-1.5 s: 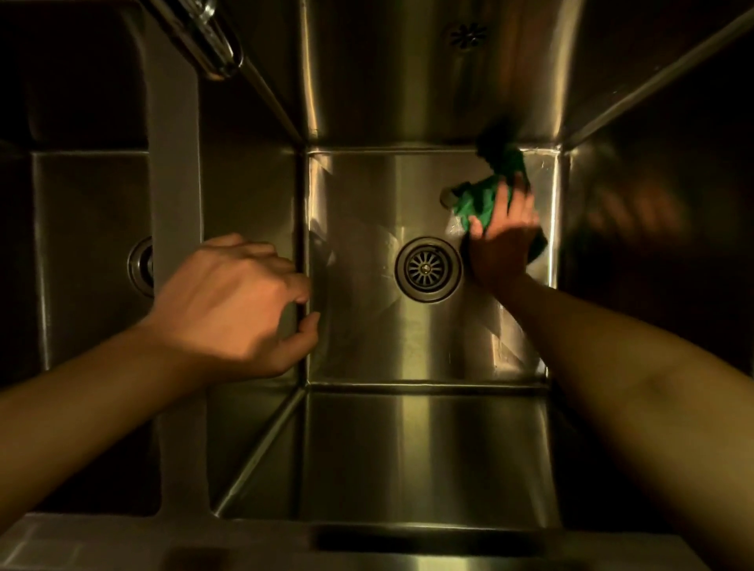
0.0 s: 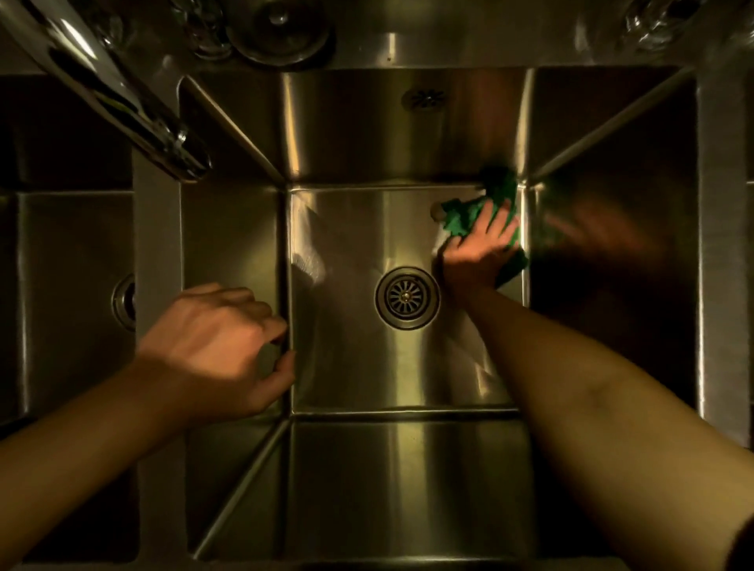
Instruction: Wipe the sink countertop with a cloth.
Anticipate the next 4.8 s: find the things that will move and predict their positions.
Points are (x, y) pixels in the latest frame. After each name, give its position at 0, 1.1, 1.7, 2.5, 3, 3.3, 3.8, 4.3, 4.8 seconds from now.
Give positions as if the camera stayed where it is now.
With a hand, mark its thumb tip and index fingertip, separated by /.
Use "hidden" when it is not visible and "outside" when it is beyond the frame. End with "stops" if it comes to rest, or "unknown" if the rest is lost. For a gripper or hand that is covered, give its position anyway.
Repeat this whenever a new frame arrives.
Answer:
green cloth: (485, 226) (320, 301) (317, 300) (332, 335) (470, 317) (475, 235) (337, 299) (460, 282) (383, 227)
right hand: (453, 241)/(487, 210) (328, 346)/(301, 303) (315, 347)/(298, 298) (337, 378)/(312, 335) (471, 349)/(460, 295) (451, 241)/(489, 228) (342, 342)/(328, 293) (463, 305)/(457, 259) (354, 242)/(392, 206)

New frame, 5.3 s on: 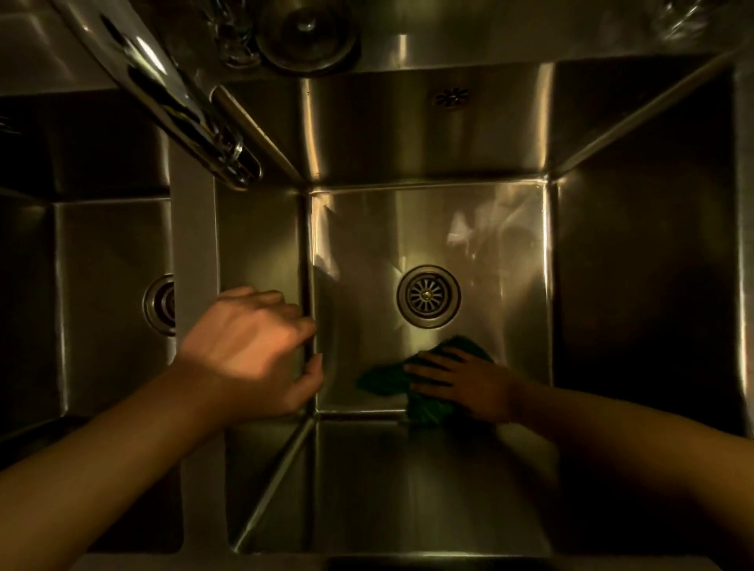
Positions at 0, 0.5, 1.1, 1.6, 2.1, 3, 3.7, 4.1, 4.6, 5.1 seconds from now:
green cloth: (431, 379) (498, 251) (336, 284) (405, 391) (524, 421) outside outside outside outside outside
left hand: (321, 359)/(298, 350) (320, 358)/(299, 353) (319, 354)/(296, 346) (322, 352)/(299, 354) (316, 354)/(284, 361) (697, 570)/(686, 532) outside/(659, 559) outside/(673, 553) outside outside
right hand: (450, 402)/(412, 379) (470, 287)/(501, 232) (336, 326)/(325, 283) (419, 417)/(404, 392) (534, 437)/(518, 412) outside outside outside outside outside

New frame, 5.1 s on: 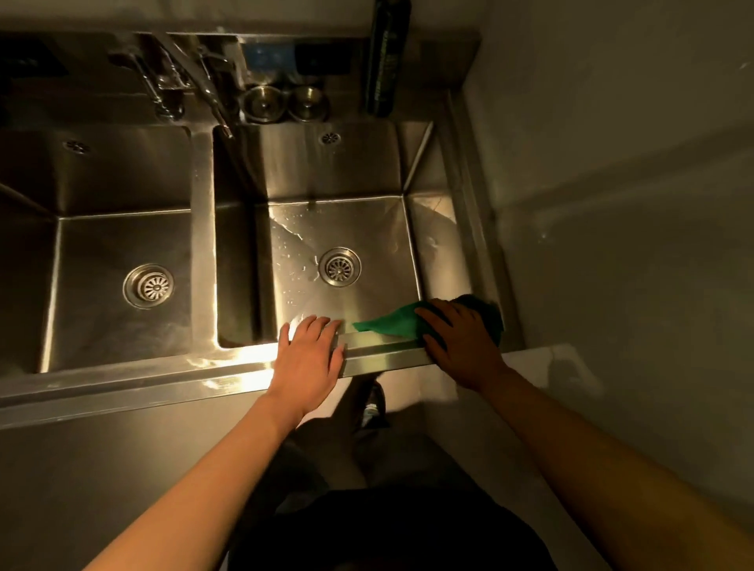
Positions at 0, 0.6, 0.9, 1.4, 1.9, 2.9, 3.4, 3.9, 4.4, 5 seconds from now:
green cloth: (430, 319) (471, 208) (484, 277) (459, 193) (437, 129) (468, 235) (463, 307) (361, 290) (272, 238) (252, 200)
left hand: (340, 342)/(338, 322) (386, 312)/(375, 301) (387, 297)/(374, 281) (427, 284)/(417, 256) (458, 280)/(466, 250) (425, 306)/(422, 279) (393, 307)/(388, 290) (286, 276)/(281, 258) (221, 227)/(211, 195) (206, 222)/(209, 195)
right hand: (425, 335)/(420, 309) (475, 228)/(485, 196) (457, 304)/(466, 262) (443, 207)/(447, 179) (428, 136)/(431, 112) (451, 265)/(455, 232) (458, 343)/(458, 306) (364, 292)/(358, 265) (283, 231)/(287, 222) (239, 200)/(248, 199)

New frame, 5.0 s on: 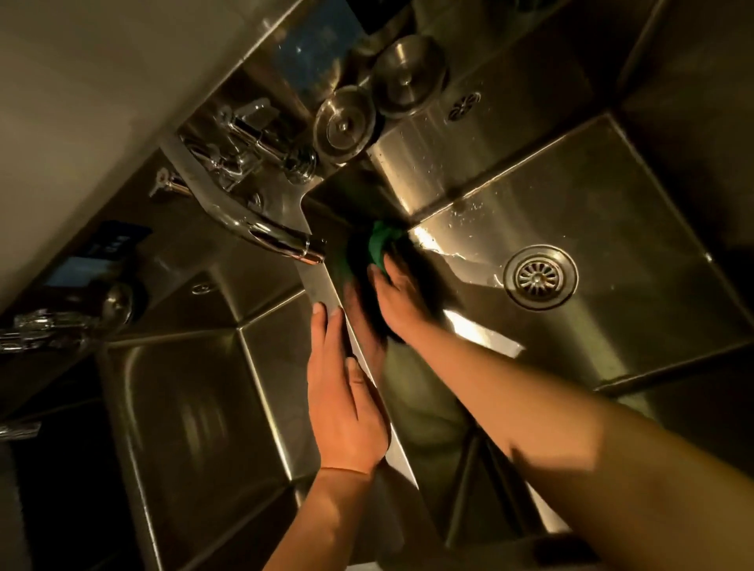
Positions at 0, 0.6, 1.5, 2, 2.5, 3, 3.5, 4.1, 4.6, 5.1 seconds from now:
green cloth: (386, 253) (418, 365) (432, 327) (455, 424) (518, 510) (509, 483) (509, 432) (704, 414) (588, 410) outside
left hand: (348, 355)/(335, 311) (350, 355)/(336, 310) (347, 357)/(335, 313) (347, 361)/(331, 312) (427, 461)/(424, 408) (494, 531)/(464, 465) (488, 517)/(466, 462) (578, 472)/(557, 447) (580, 460)/(561, 447) (680, 431)/(659, 436)
right hand: (372, 267)/(380, 252) (403, 372)/(410, 352) (425, 338)/(432, 316) (426, 407)/(426, 377) (538, 537)/(497, 479) (505, 510)/(470, 475) (510, 450)/(493, 426) (713, 444)/(674, 407) (602, 424)/(584, 402) outside/(733, 379)

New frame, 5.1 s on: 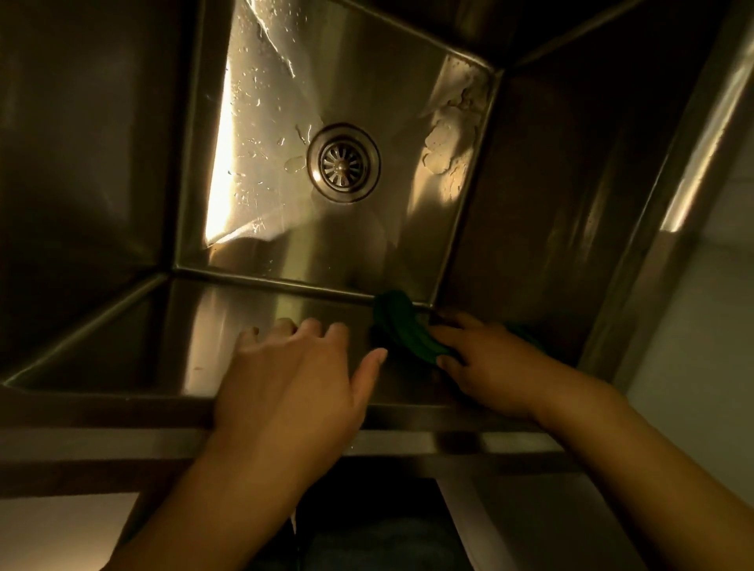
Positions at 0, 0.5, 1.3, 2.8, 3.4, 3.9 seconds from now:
green cloth: (424, 332) (481, 269) (528, 137) (589, 77) outside outside
left hand: (384, 343)/(353, 341) (451, 362)/(407, 342) (467, 373)/(411, 377) (440, 332)/(419, 303) (206, 79)/(226, 68) (205, 125)/(178, 110)
right hand: (435, 355)/(415, 322) (463, 318)/(442, 289) (511, 182)/(500, 142) (555, 131)/(541, 85) outside outside

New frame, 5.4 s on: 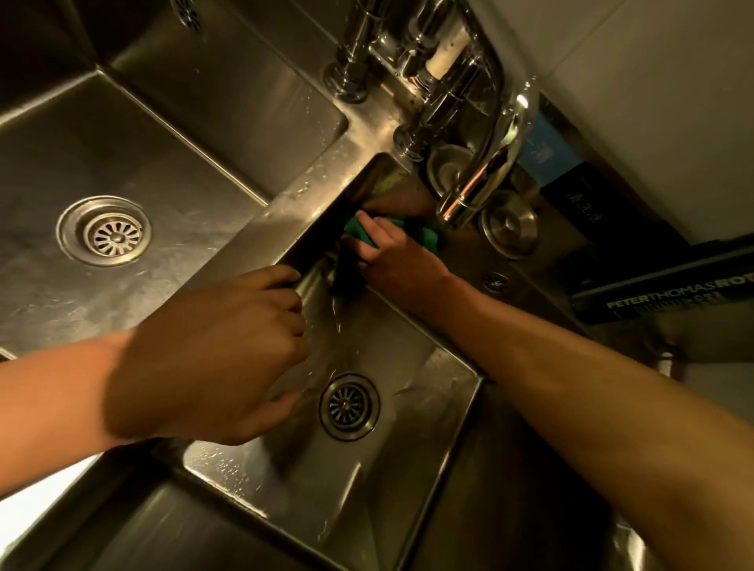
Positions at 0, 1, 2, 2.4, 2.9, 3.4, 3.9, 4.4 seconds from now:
green cloth: (383, 239) (345, 317) (352, 327) (302, 328) (360, 456) (424, 373) (271, 389) (326, 492)
left hand: (302, 391)/(274, 370) (289, 399)/(256, 381) (287, 393)/(257, 380) (287, 392)/(258, 382) (287, 387)/(254, 380) (288, 387)/(257, 377) (289, 383)/(259, 377) (307, 522)/(289, 489)
right hand: (366, 261)/(351, 246) (323, 320)/(333, 283) (337, 341)/(352, 306) (261, 338)/(285, 311) (352, 500)/(355, 443) (403, 360)/(434, 344) (238, 419)/(243, 374) (324, 528)/(310, 503)

